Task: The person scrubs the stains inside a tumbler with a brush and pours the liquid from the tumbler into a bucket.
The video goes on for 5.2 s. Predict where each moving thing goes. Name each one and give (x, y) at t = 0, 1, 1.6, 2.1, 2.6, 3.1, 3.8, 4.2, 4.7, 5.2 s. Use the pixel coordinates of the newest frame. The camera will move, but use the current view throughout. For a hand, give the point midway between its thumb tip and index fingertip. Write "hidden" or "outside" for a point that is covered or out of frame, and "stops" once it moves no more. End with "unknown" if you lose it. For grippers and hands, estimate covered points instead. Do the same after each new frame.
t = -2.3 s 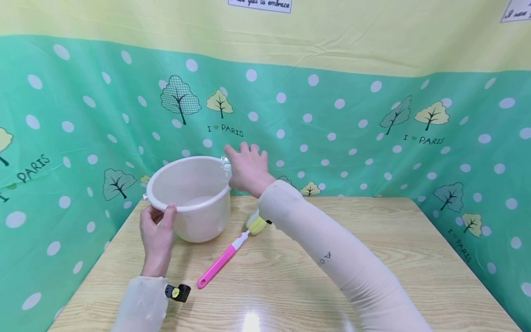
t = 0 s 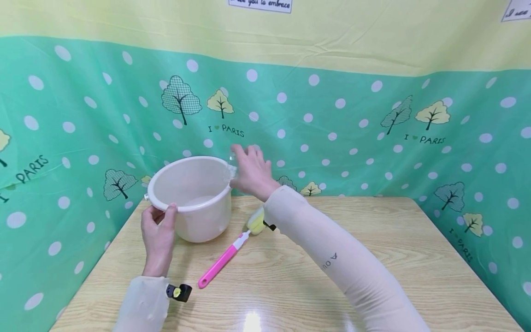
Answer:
clear glass tumbler: (235, 164) (237, 166) (243, 169) (251, 172) (258, 176) (264, 181) (274, 189) (278, 192) (285, 197) (290, 200)
right hand: (228, 165) (234, 166) (240, 169) (247, 175) (256, 177) (262, 182) (271, 189) (276, 191) (284, 195) (290, 197)

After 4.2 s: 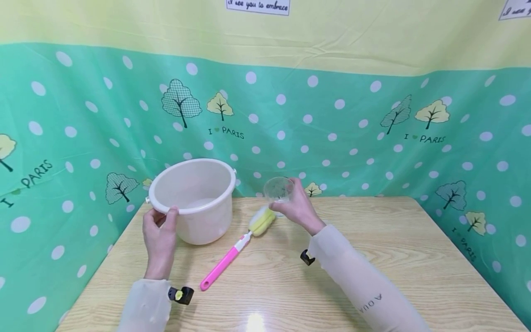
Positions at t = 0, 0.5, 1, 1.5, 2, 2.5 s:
clear glass tumbler: (279, 194) (286, 198) (291, 201) (295, 204) (296, 206) hidden
right hand: (277, 192) (285, 196) (290, 198) (296, 201) (296, 203) unknown

